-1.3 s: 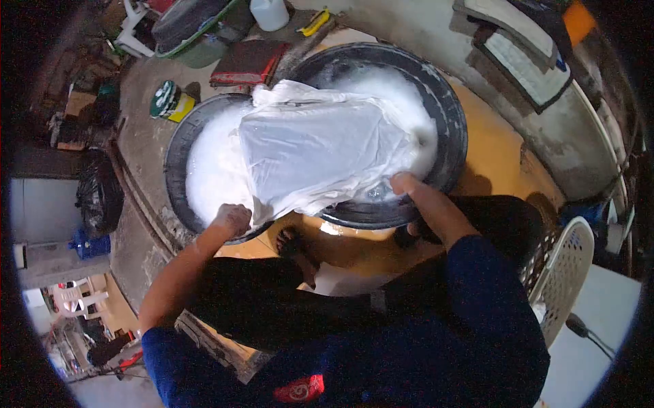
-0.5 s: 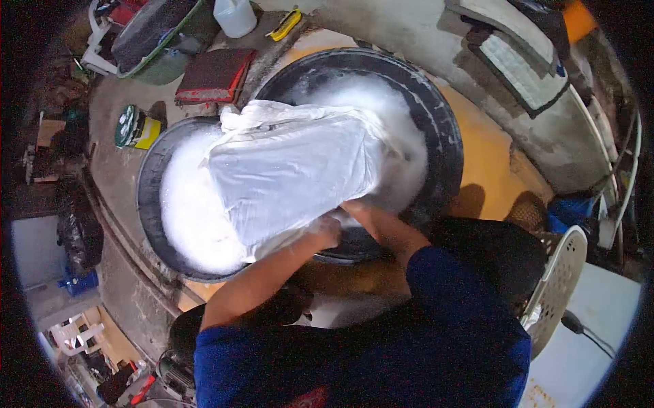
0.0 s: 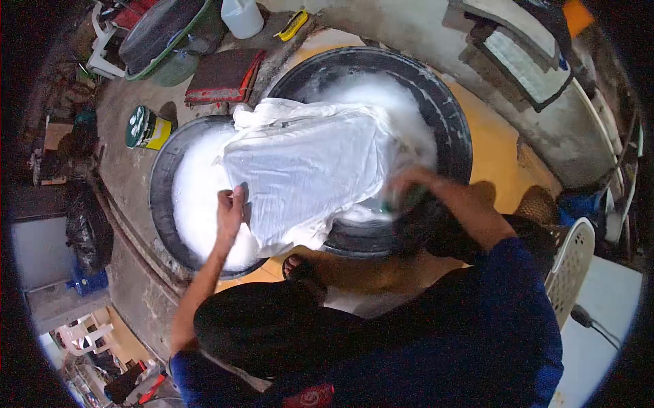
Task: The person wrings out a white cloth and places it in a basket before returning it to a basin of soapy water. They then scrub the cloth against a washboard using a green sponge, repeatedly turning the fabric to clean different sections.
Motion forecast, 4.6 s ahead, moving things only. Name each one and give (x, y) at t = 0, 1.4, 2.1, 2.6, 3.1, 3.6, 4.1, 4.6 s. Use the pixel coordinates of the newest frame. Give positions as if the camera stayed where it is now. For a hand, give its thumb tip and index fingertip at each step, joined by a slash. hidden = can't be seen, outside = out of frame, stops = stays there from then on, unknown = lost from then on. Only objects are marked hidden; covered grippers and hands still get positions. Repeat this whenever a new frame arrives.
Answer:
white cloth: (301, 171) (305, 158) (294, 167) (305, 157) (299, 166) (299, 166) (303, 157) (302, 165)
green sponge: (396, 201) (260, 201) (334, 147) (244, 172) (340, 136) (370, 128) (281, 176) (387, 138)
left hand: (242, 190)/(229, 193) (244, 186)/(252, 198) stops
right hand: (397, 202)/(396, 197) (288, 193)/(278, 176) (336, 154)/(331, 137) (278, 166)/(267, 146) (341, 142)/(339, 130) (351, 144)/(350, 131) (300, 183)/(290, 171) (380, 127)/(397, 116)

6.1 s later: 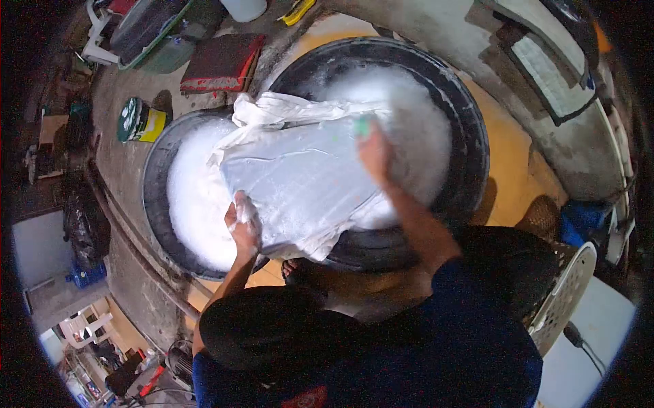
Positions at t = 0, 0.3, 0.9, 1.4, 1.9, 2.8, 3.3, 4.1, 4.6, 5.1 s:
green sponge: (363, 129) (268, 150) (335, 141) (256, 222) (350, 155) (351, 113) (257, 187) (409, 181) (392, 225) (390, 141)
right hand: (361, 140)/(363, 124) (298, 149)/(299, 133) (339, 153)/(339, 136) (300, 200)/(303, 184) (350, 170)/(353, 154) (348, 124)/(353, 112) (299, 172)/(297, 153) (403, 186)/(400, 178) (378, 218)/(372, 212) (369, 143)/(371, 130)

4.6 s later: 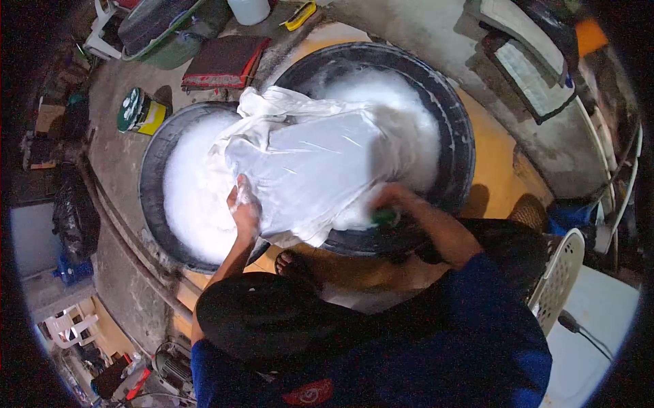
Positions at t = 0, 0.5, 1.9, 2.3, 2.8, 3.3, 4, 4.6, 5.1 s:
green sponge: (385, 215) (384, 134) (268, 177) (271, 181) (352, 141) (394, 129) (328, 133) (310, 134) (384, 113)
left hand: (243, 177)/(248, 195) (242, 183)/(249, 185) (249, 195)/(243, 181) (248, 190)/(241, 180) (239, 181)/(242, 182) (243, 179)/(247, 177) (243, 183)/(241, 182) stops
right hand: (373, 208)/(366, 203) (365, 136)/(367, 125) (303, 168)/(306, 155) (304, 173)/(310, 156) (344, 153)/(348, 141) (387, 135)/(398, 126) (332, 145)/(336, 129) (319, 142)/(318, 131) (370, 122)/(376, 112)

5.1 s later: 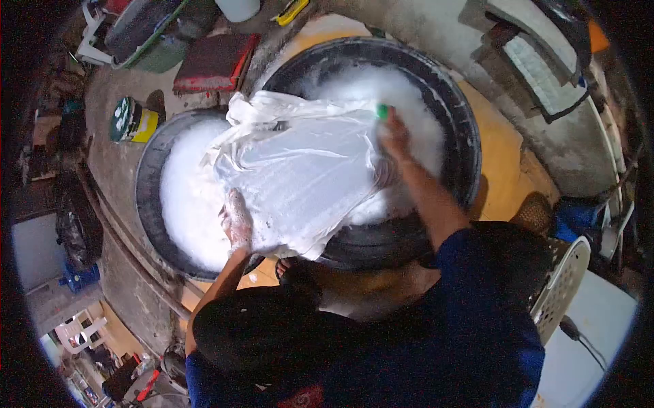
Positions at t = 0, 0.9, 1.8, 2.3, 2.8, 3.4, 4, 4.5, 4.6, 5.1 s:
white cloth: (294, 171) (295, 179) (296, 170) (287, 174) (287, 174) (283, 177) (285, 177) (280, 179) stops
green sponge: (383, 113) (377, 148) (250, 211) (327, 156) (352, 165) (335, 171) (340, 162) (333, 174) stops
right hand: (368, 124)/(375, 112) (387, 151)/(390, 126) (258, 223)/(244, 205) (328, 165)/(328, 147) (365, 139)/(336, 143) (328, 163)/(320, 150) (330, 158)/(333, 145) (350, 144)/(319, 153) (341, 146)/(321, 158) (333, 143)/(325, 157)

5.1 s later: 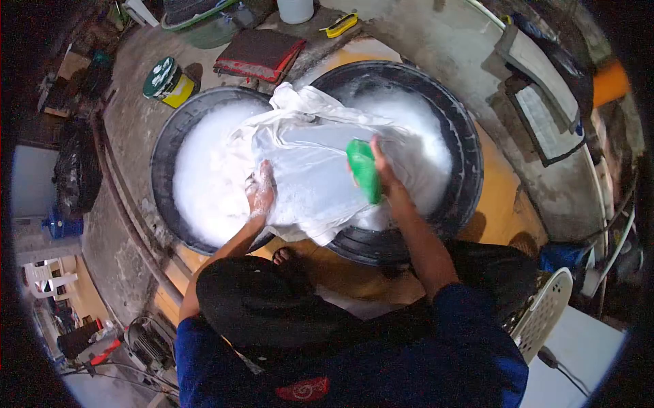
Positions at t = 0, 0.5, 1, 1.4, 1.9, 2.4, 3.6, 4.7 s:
white cloth: (307, 165) (308, 162) (319, 161) (320, 163) (322, 162) (328, 166) (338, 167) (351, 160)
green sponge: (363, 169) (337, 175) (370, 148) (397, 139) (336, 130) (408, 152) (408, 214) (402, 213)
left hand: (265, 165)/(269, 171) (266, 167)/(266, 171) (265, 162)/(272, 177) (261, 167)/(265, 171) (262, 165)/(267, 177) (264, 176)/(259, 162) (352, 221)/(354, 217) (281, 198)/(282, 184)
right hand: (366, 142)/(356, 153) (338, 192)/(334, 162) (352, 163)/(356, 146) (356, 157)/(360, 143) (330, 151)/(331, 138) (400, 149)/(407, 149) (393, 214)/(393, 205) (421, 169)/(419, 161)

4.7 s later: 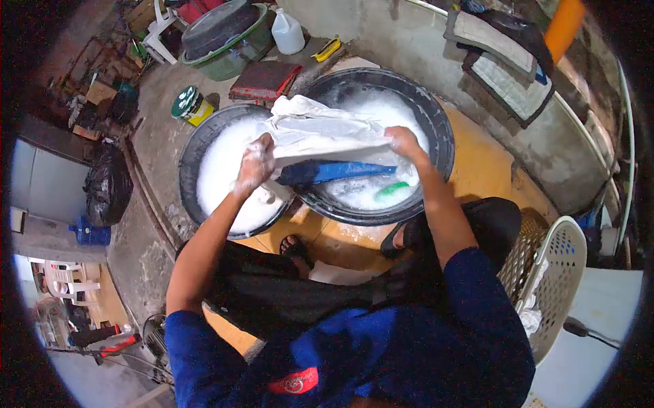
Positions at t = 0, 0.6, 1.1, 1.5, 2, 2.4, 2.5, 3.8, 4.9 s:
white cloth: (322, 133) (314, 123) (293, 83) (307, 114) (311, 138) (305, 141) (304, 135) (308, 138) (319, 139)
left hand: (268, 154)/(269, 144) (214, 156)/(215, 151) (163, 97)/(161, 94) (213, 160)/(213, 154) (222, 195)/(222, 190) (224, 209)/(222, 207) (212, 189)/(210, 191) (247, 129)/(244, 124) (276, 133)/(267, 114)
right hand: (391, 142)/(387, 136) (429, 96)/(430, 96) (412, 38)/(413, 37) (412, 106)/(416, 109) (405, 167)/(403, 162) (385, 172)/(386, 166) (394, 163)/(394, 160) (367, 135)/(365, 130) (372, 127)/(374, 117)

